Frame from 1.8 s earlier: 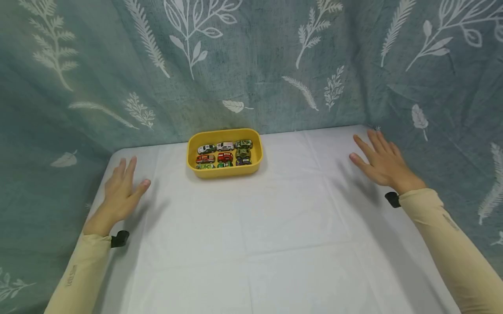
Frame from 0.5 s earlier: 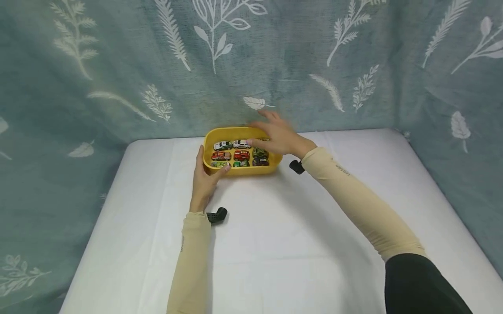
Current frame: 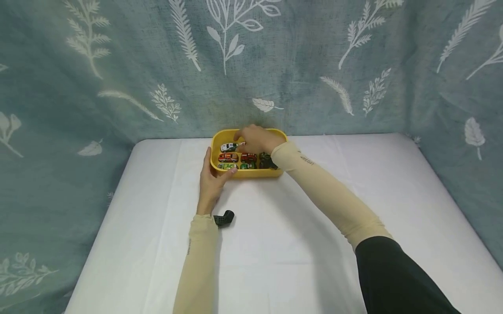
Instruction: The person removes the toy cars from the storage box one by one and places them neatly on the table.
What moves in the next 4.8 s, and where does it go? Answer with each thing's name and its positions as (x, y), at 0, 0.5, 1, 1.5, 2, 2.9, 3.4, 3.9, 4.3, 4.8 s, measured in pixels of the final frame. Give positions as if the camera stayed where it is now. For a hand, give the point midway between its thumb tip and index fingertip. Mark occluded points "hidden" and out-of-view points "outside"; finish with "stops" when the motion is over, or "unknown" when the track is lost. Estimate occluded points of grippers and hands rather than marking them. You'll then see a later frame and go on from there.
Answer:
white and green toy car: (229, 147) (230, 148) (230, 148) (243, 135) (296, 121) (316, 146) (307, 147) stops
right hand: (242, 147) (236, 148) (237, 149) (250, 136) (303, 125) (322, 146) (313, 147) (311, 149) (310, 148) (288, 134)

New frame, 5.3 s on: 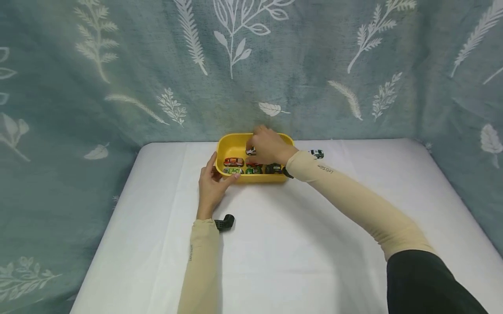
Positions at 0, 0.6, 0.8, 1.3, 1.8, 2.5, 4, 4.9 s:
red and orange toy car: (233, 162) (233, 162) (233, 162) (231, 162) (232, 161) (246, 145) (318, 161) (316, 164)
right hand: (253, 156) (241, 159) (242, 159) (242, 163) (241, 161) (258, 148) (326, 160) (322, 164)

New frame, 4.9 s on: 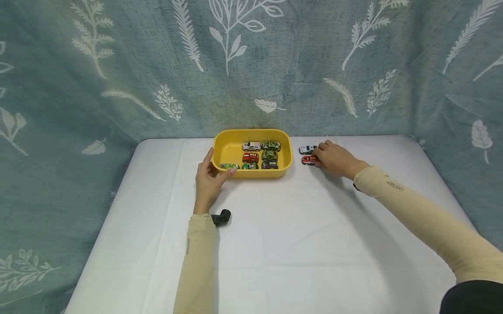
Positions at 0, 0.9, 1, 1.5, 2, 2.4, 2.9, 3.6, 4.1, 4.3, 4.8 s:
lime green and blue toy car: (229, 167) (229, 167) (229, 167) (229, 167) (229, 167) (229, 167) (229, 166) (229, 166) (228, 161) (233, 150) (261, 137)
right hand: (318, 160) (317, 157) (315, 153) (276, 147) (240, 157) (237, 164) (239, 166) (236, 168) (237, 162) (243, 154) (269, 138)

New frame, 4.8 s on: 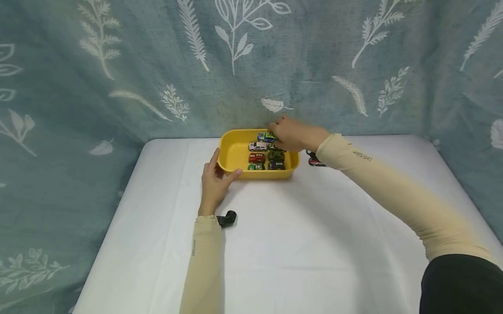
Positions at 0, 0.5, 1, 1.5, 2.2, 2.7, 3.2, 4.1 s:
lime green and blue toy car: (267, 137) (293, 138) (316, 149) (326, 167) (323, 174) (323, 173) (322, 174) (318, 176)
right hand: (276, 139) (301, 141) (323, 151) (333, 168) (330, 174) (329, 174) (329, 171) (276, 143)

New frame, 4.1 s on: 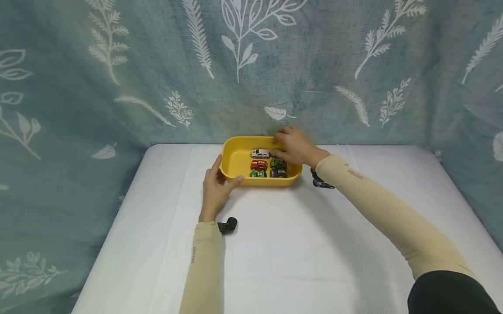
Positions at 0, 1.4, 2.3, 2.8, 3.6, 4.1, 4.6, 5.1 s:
white toy car with red markings: (260, 154) (259, 154) (258, 153) (259, 150) (299, 141) (338, 151) (346, 158) (346, 158)
right hand: (278, 149) (267, 150) (270, 155) (269, 151) (307, 143) (344, 150) (353, 155) (353, 157)

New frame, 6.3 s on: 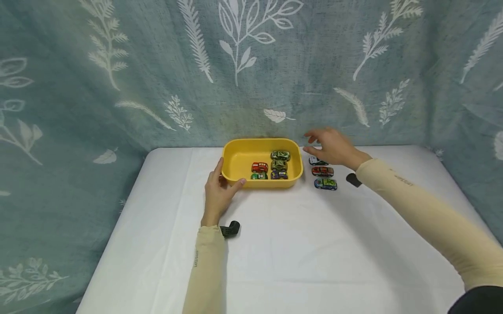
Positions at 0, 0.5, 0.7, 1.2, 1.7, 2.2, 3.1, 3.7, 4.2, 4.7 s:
small red toy van: (259, 167) (259, 167) (259, 167) (258, 167) (258, 167) (259, 163) (322, 155) (353, 168) (351, 172) (349, 172)
right hand: (308, 144) (268, 154) (265, 159) (263, 167) (263, 167) (264, 164) (326, 155) (357, 168) (355, 171) (354, 171)

